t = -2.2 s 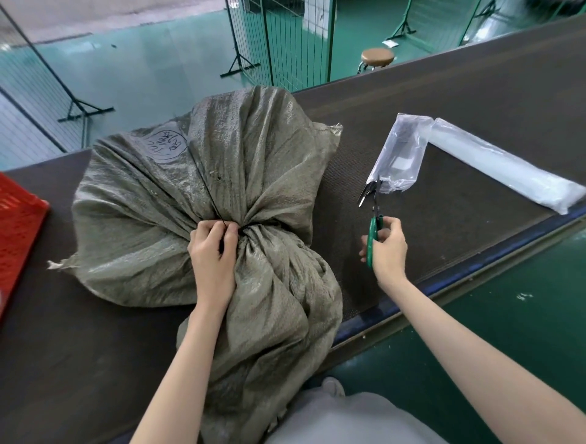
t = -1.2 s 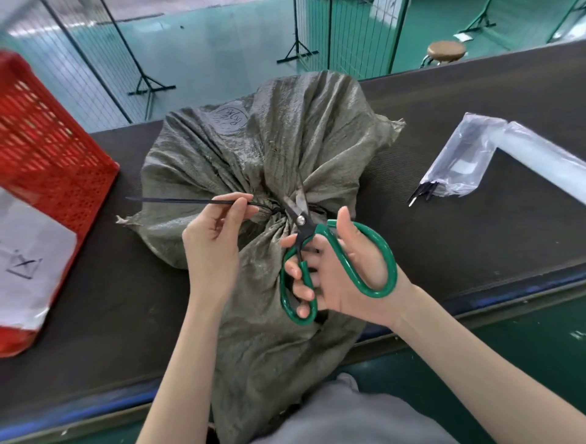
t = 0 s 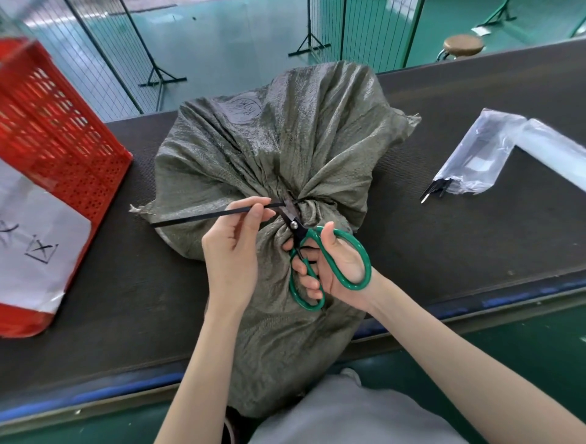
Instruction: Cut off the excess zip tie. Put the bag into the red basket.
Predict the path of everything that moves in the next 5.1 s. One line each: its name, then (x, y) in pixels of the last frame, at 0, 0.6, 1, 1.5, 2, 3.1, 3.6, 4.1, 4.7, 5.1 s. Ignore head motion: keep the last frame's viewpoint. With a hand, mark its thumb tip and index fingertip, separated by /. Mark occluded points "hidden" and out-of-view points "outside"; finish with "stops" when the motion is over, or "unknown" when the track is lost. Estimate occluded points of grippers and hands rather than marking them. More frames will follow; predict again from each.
green-handled scissors: (313, 245) (317, 250) (322, 252) (431, 197) (420, 242) (431, 245) stops
black zip tie tail: (218, 214) (218, 215) (212, 207) (267, 195) (298, 202) (156, 337) outside hidden hidden hidden
left hand: (254, 206)/(266, 199) (253, 207)/(265, 201) (246, 204)/(260, 205) (283, 209)/(298, 231) (301, 217)/(316, 230) (106, 393)/(127, 380) outside outside outside (104, 359)/(111, 343)
right hand: (327, 222)/(281, 251) (322, 234)/(289, 253) (325, 237)/(293, 253) (409, 201)/(424, 181) (428, 257)/(430, 232) (174, 282)/(165, 293) (63, 413)/(54, 404) (116, 386)/(97, 399) (140, 366)/(123, 376) (170, 305)/(150, 307)

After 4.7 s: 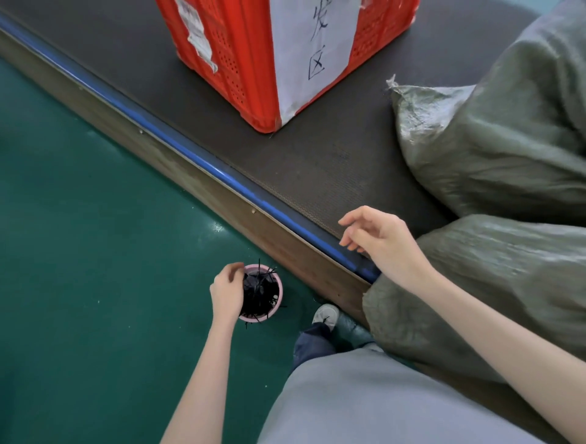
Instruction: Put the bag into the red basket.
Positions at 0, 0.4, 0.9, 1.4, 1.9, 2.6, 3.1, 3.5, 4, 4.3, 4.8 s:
gray-green woven sack: (504, 201) (504, 201) (504, 201) outside outside outside outside outside outside outside outside
left hand: (238, 271)/(246, 265) (340, 204)/(350, 196) (536, 175)/(550, 159) (529, 130)/(524, 97) (508, 131)/(472, 110) (486, 145)/(513, 123) (507, 50)/(559, 1) outside outside outside outside
right hand: (351, 232)/(340, 228) (457, 217)/(451, 205) outside outside outside outside outside outside outside outside outside

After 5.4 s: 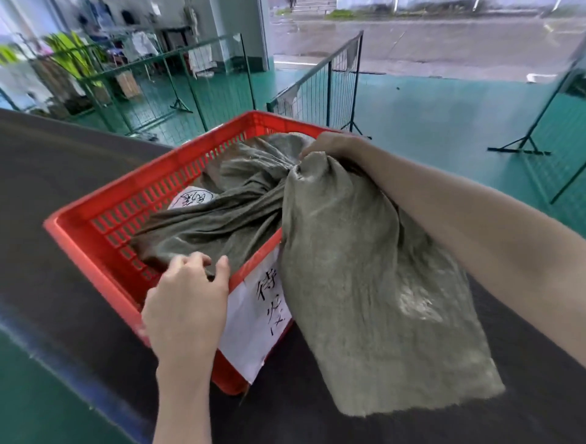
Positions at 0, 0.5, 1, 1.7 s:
gray-green woven sack: (316, 233) (317, 226) (289, 226) (283, 188)
left hand: (227, 253)/(213, 260) (224, 253)/(215, 267) (309, 264)/(292, 256) (253, 174)/(267, 131)
right hand: (301, 155)/(309, 159) (320, 147)/(329, 140) (346, 229)/(354, 194) (368, 224)/(352, 208)

